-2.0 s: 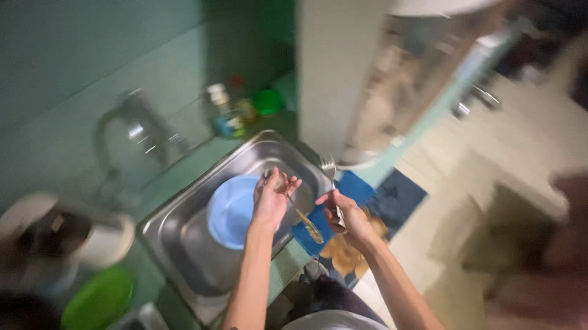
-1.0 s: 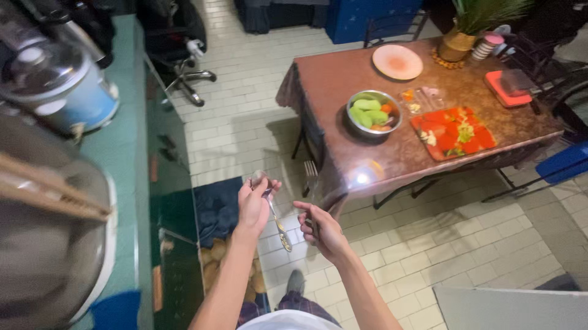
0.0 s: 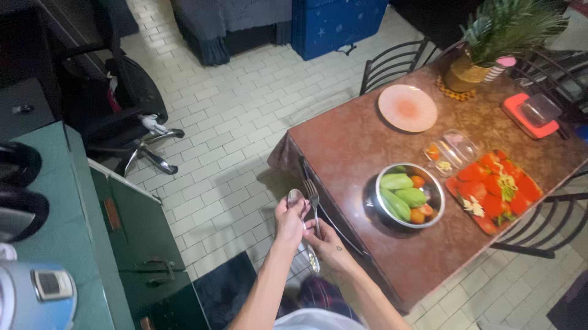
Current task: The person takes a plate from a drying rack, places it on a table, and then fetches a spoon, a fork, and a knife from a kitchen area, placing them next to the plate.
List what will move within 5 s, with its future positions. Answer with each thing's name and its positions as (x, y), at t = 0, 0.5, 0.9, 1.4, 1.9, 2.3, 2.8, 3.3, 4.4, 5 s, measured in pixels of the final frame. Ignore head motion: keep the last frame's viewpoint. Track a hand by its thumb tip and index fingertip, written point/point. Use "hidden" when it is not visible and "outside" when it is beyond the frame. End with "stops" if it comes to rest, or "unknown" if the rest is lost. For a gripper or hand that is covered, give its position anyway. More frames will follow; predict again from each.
metal spoon: (304, 233) (309, 117) (322, 67) (323, 33) (354, 45) (376, 87) (378, 104) (379, 101) (378, 105) (383, 93)
metal fork: (315, 211) (317, 101) (333, 48) (346, 32) (363, 62) (372, 90) (374, 92) (376, 94) (377, 90) (386, 80)
pink plate with white underside: (407, 108) (407, 108) (407, 108) (407, 108) (407, 108) (407, 108) (407, 108) (407, 108) (407, 108) (408, 90)
left hand: (301, 202)/(299, 198) (309, 106)/(313, 115) (318, 75)/(319, 78) (315, 35)/(316, 39) (345, 43)/(344, 47) (368, 82)/(370, 83) (371, 97)/(373, 99) (374, 93)/(376, 96) (372, 99)/(374, 98) (387, 67)/(393, 72)
right hand: (304, 233)/(304, 232) (308, 122)/(306, 122) (320, 70)/(320, 71) (340, 46)/(335, 46) (354, 70)/(358, 73) (371, 97)/(374, 100) (370, 98)/(372, 102) (368, 99)/(368, 104) (364, 93)/(370, 100) (373, 85)/(384, 89)

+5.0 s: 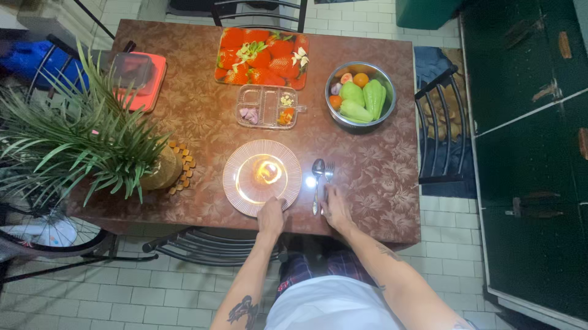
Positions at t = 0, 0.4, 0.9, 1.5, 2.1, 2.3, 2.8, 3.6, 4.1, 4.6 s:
left hand: (287, 213)/(283, 202) (283, 210)/(284, 211) (287, 218)/(284, 212) (283, 214)/(286, 208) (280, 216)/(284, 211) (254, 206)/(240, 202) (238, 203)/(237, 202) (229, 189)/(209, 184) (239, 183)/(221, 182) (245, 174)/(219, 171)
right hand: (323, 203)/(326, 183) (317, 210)/(316, 190) (318, 217)/(321, 200) (314, 224)/(313, 205) (316, 223)/(316, 204) (307, 221)/(305, 202) (290, 221)/(283, 198) (286, 192)/(284, 191) (289, 175)/(292, 165) (281, 181)/(300, 168)

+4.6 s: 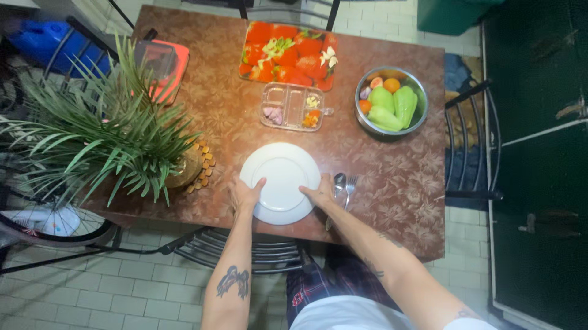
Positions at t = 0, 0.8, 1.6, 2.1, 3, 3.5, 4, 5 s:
left hand: (265, 181)/(237, 176) (266, 177)/(241, 169) (265, 186)/(243, 172) (276, 202)/(246, 179) (215, 189)/(180, 189) (204, 186)/(175, 188) (207, 171)/(176, 183) (474, 230)/(443, 189)
right hand: (300, 190)/(319, 177) (300, 191)/(323, 180) (301, 189)/(321, 181) (319, 211)/(329, 194) (326, 225)/(335, 203) (339, 219)/(353, 199) (346, 224)/(362, 204) (492, 229)/(500, 203)

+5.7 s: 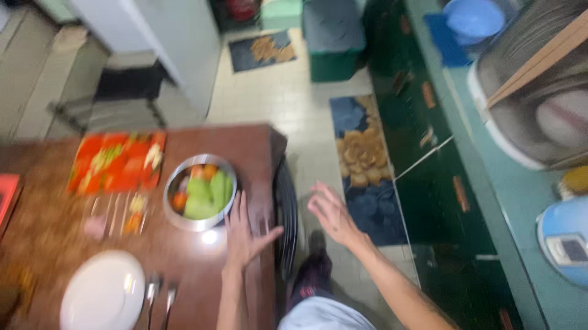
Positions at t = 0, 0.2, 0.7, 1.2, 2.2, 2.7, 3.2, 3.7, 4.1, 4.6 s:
left hand: (282, 233)/(242, 194) (302, 173)/(268, 135) (366, 55)/(348, 16) outside outside outside outside outside outside outside
right hand: (313, 206)/(315, 205) (330, 152)/(333, 154) (388, 58)/(387, 51) outside outside outside outside outside outside outside

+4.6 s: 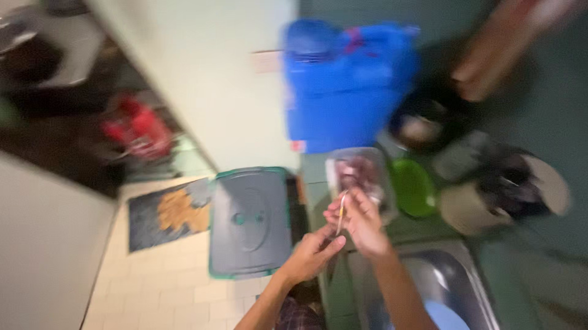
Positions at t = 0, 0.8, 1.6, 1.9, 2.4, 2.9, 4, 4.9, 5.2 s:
metal table knife: (340, 225) outside outside outside hidden hidden hidden outside outside
left hand: (341, 241)/(342, 234) outside outside unknown
right hand: (349, 197)/(342, 199) outside outside unknown

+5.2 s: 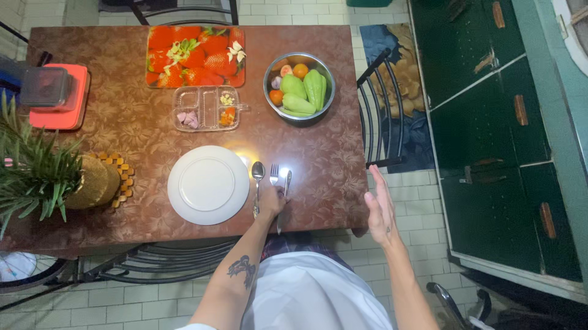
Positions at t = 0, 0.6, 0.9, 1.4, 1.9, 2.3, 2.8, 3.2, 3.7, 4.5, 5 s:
left hand: (289, 199)/(284, 194) (282, 187)/(276, 183) (280, 185)/(277, 182) (280, 189)/(276, 187) (268, 188)/(271, 181) (267, 187)/(269, 182) (287, 186)/(273, 163) (336, 181)/(319, 142) (432, 164)/(416, 122) (513, 2)/outside outside
right hand: (368, 194)/(374, 166) (364, 191)/(370, 163) (365, 193)/(373, 165) (361, 188)/(369, 153) (356, 188)/(366, 153) (355, 187)/(365, 154) (376, 190)/(390, 160) (429, 194)/(429, 192) (548, 175)/(542, 167) outside outside

